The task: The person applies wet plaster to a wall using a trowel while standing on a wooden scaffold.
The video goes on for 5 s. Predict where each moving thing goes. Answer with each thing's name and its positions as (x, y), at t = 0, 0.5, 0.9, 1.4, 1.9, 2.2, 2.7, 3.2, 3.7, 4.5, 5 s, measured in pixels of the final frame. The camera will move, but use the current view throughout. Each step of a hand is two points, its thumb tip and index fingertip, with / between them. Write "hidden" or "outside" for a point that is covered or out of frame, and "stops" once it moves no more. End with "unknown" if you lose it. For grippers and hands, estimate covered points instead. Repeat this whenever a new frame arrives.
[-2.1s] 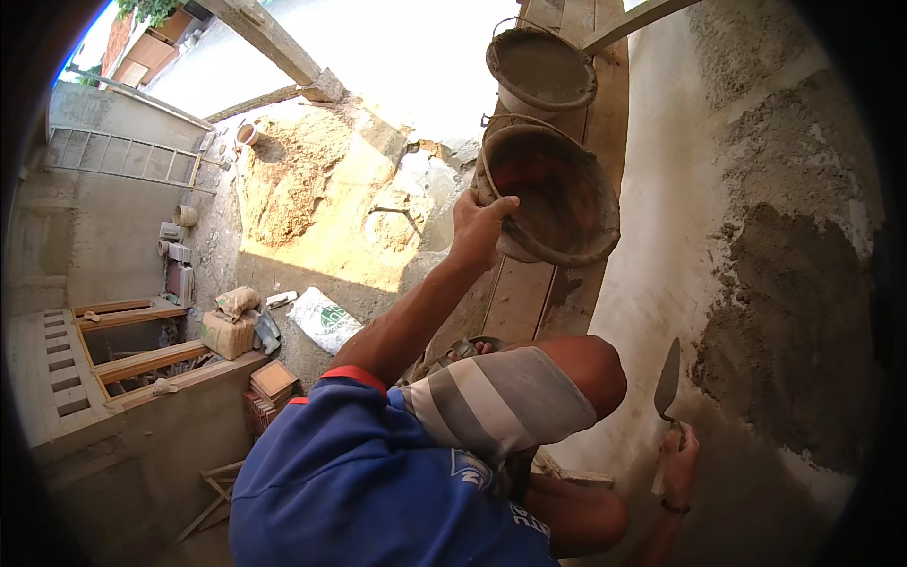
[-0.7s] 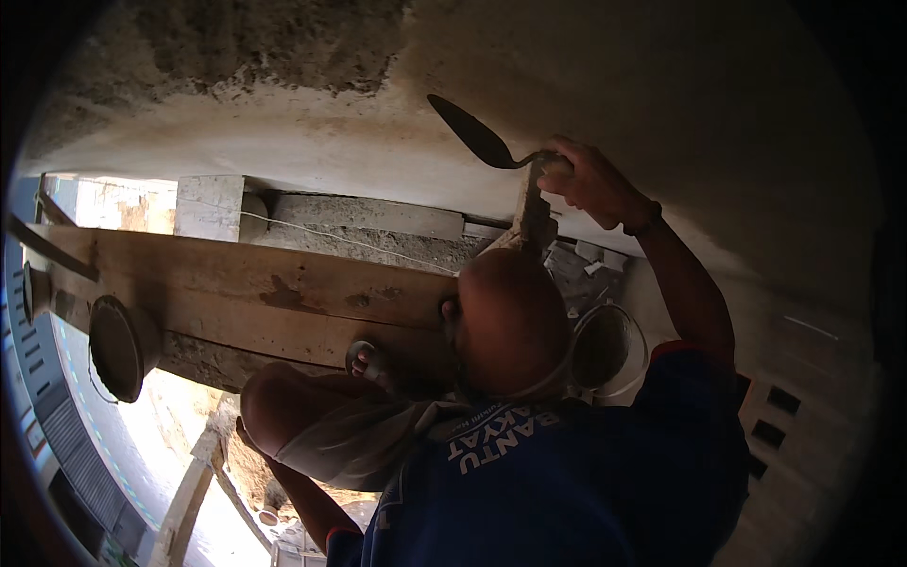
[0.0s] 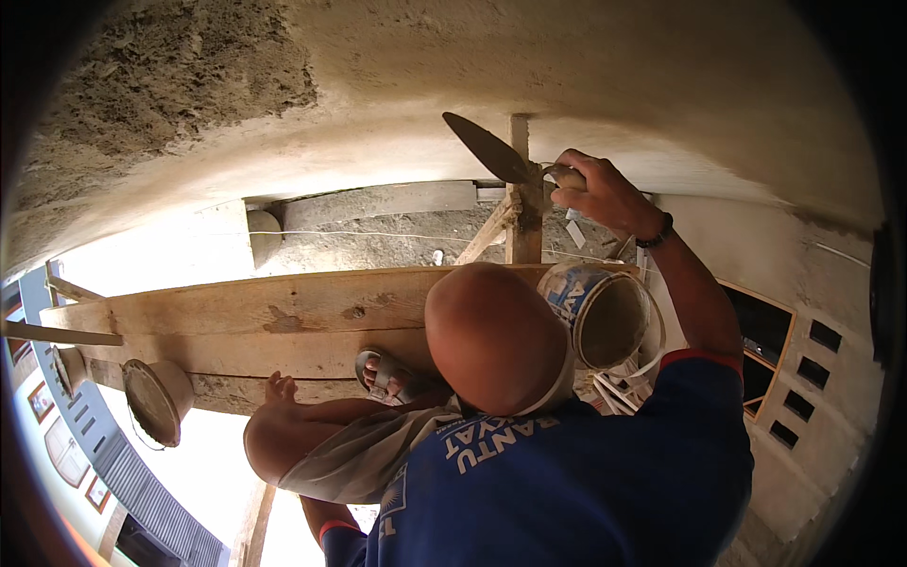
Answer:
pointed steel trowel: (499, 156) (487, 155) (530, 171) (428, 187) (320, 214) (339, 205) (339, 207) (281, 228) (178, 288) (166, 363) (168, 384)
bucket full of plaster: (156, 400) (156, 400) (156, 400) (156, 400) (156, 400) (156, 400) (158, 405) (167, 396) (175, 385) (171, 401) (174, 406)
left hand: (280, 381)/(268, 379) (300, 427)/(289, 427) (316, 438)/(303, 438) (329, 453)/(316, 452) (282, 425)/(273, 424) (188, 437)/(200, 432) (181, 424)/(185, 417) (200, 404)/(204, 398) (213, 396)/(220, 386) (215, 420)/(215, 408) (250, 385)/(248, 405)
right hand: (555, 195)/(555, 170) (544, 179)/(535, 157) (575, 186)/(569, 172) (451, 276)/(442, 268) (347, 207)/(359, 214) (370, 202)/(382, 204) (371, 201)/(383, 199) (310, 224)/(324, 215) (210, 284)/(201, 262) (180, 365)/(185, 352) (162, 358)/(159, 353)

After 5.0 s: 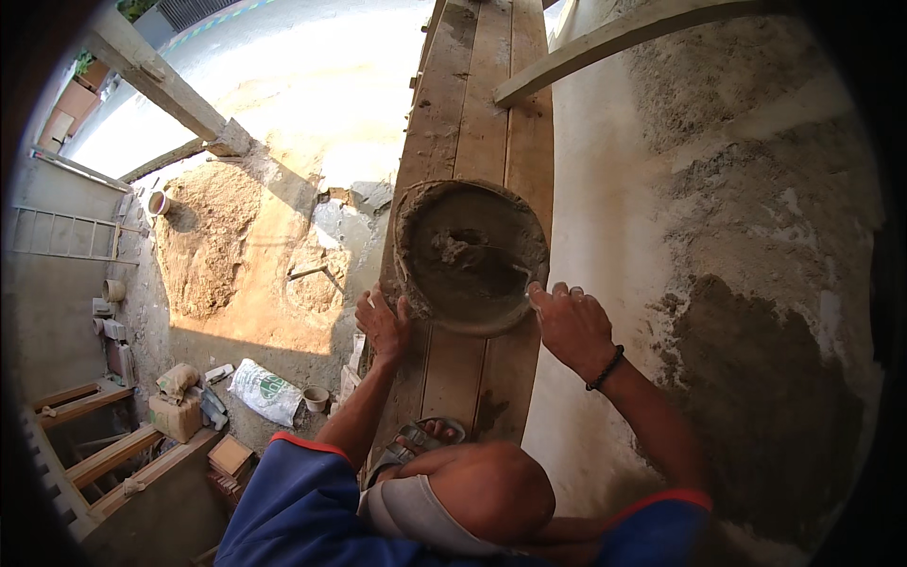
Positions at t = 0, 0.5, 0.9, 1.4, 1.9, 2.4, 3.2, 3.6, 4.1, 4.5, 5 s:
pointed steel trowel: (496, 259) (516, 247) (505, 249) (542, 242) (493, 272) (560, 280) (488, 279) (487, 273) (611, 271) (786, 286) (532, 267)
left hand: (405, 302)/(377, 284) (376, 240)/(378, 227) (379, 213)/(416, 204) (387, 237)/(412, 219) (391, 298)/(365, 290) (398, 301)/(372, 290) (399, 301)/(373, 291) (391, 299)/(367, 290) (384, 301)/(361, 291) (384, 305)/(364, 291) (399, 300)/(372, 292)
right hand: (547, 305)/(546, 290) (534, 269)/(539, 245) (515, 271)/(518, 243) (585, 292)/(581, 274) (537, 318)/(534, 299) (602, 305)/(604, 281) (523, 321)/(537, 304) (522, 318)/(538, 302) (641, 335)/(643, 325) (779, 337)/(784, 330) (563, 293)/(564, 286)

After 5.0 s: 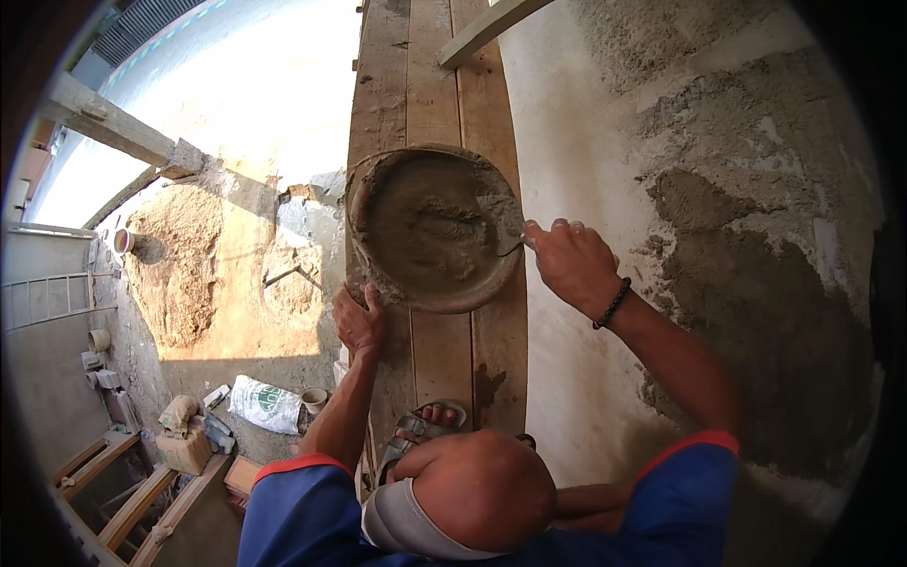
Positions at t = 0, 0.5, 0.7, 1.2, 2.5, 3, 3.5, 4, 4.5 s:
pointed steel trowel: (503, 227) (453, 241) (466, 226) (736, 230) (460, 231) (524, 182) (762, 179) (622, 213) (650, 177)
right hand: (542, 250)/(541, 242) (507, 277)/(508, 249) (526, 278)/(530, 245) (764, 282)/(761, 278) (510, 270)/(514, 245) (588, 246)/(595, 218) (770, 228)/(782, 220) (630, 249)/(634, 242) (655, 205)/(661, 204)

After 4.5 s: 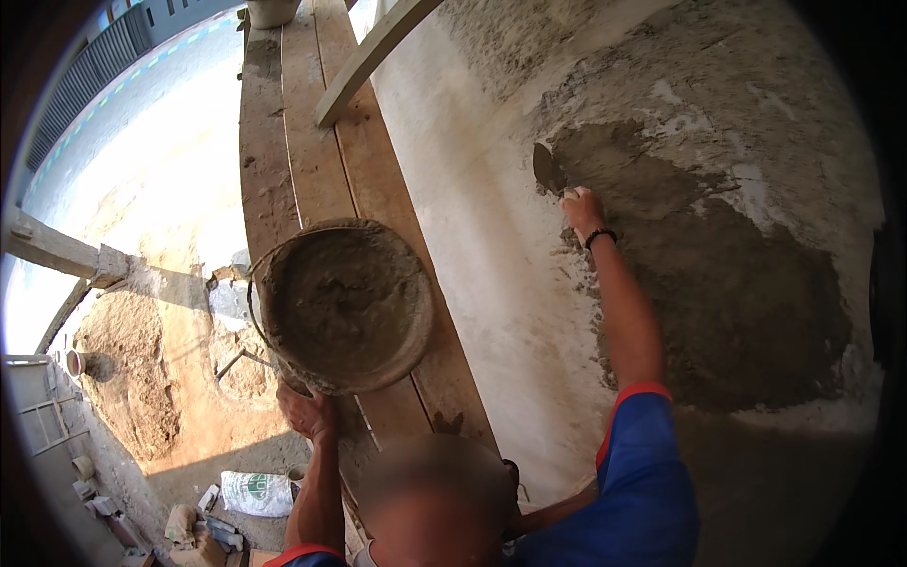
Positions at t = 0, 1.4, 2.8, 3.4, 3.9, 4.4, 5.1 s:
pointed steel trowel: (548, 173) (637, 132) (395, 251) (631, 104) (540, 159) (600, 121) (581, 119)
right hand: (561, 200)/(567, 196) (651, 165)/(662, 149) (464, 293)/(467, 262) (632, 131)/(640, 128) (547, 188)/(557, 186) (619, 156)/(631, 144) (585, 145)/(588, 140)

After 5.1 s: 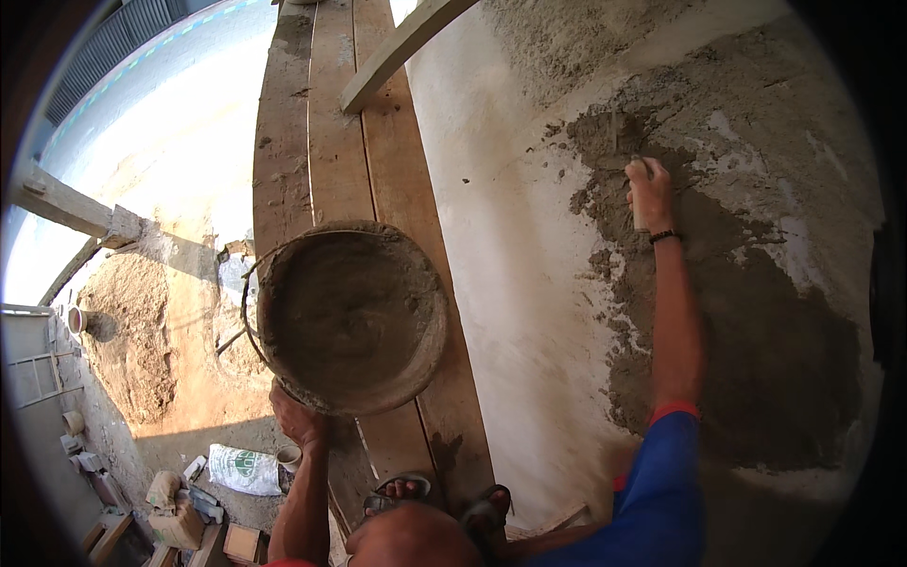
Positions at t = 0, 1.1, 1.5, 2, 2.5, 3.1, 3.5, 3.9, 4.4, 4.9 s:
pointed steel trowel: (624, 139) (657, 127) (587, 189) (465, 297) (376, 338) (367, 328) (505, 227) (787, 203) (456, 310) (377, 311)
left hand: (306, 392)/(278, 383) (311, 386)/(276, 378) (302, 382)/(275, 377) (303, 379)/(276, 380) (306, 377)/(278, 379) (307, 375)/(279, 375) (302, 380)/(274, 376) (298, 378)/(271, 373) (284, 374)/(253, 375) (301, 381)/(270, 376)
right hand: (625, 168)/(628, 162) (666, 173)/(679, 163) (662, 235)/(653, 212) (548, 327)/(534, 292) (413, 355)/(400, 337) (443, 363)/(438, 326) (610, 341)/(610, 274) (781, 252)/(787, 237) (491, 350)/(501, 345) (414, 331)/(406, 323)

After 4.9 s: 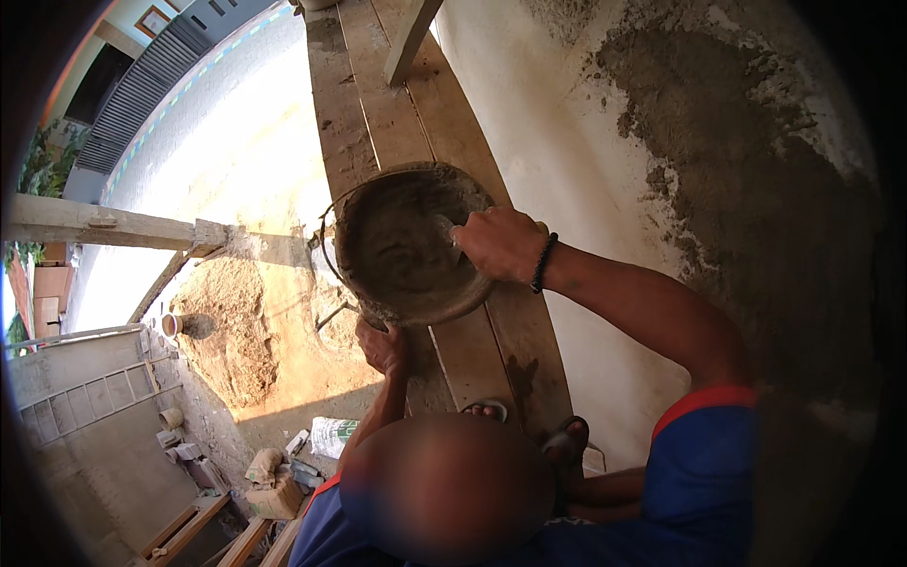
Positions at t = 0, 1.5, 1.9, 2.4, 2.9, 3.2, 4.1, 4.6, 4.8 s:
pointed steel trowel: (445, 232) (764, 25) (573, 102) (449, 195) (418, 267) (435, 248) (708, 23) (630, 57) (646, 45)
right hand: (479, 247)/(473, 242) (773, 57)/(784, 52) (637, 148)/(633, 121) (497, 202)/(477, 188) (483, 276)/(472, 252) (504, 272)/(500, 243) (733, 60)/(740, 53) (647, 88)/(656, 78) (668, 76)/(678, 67)

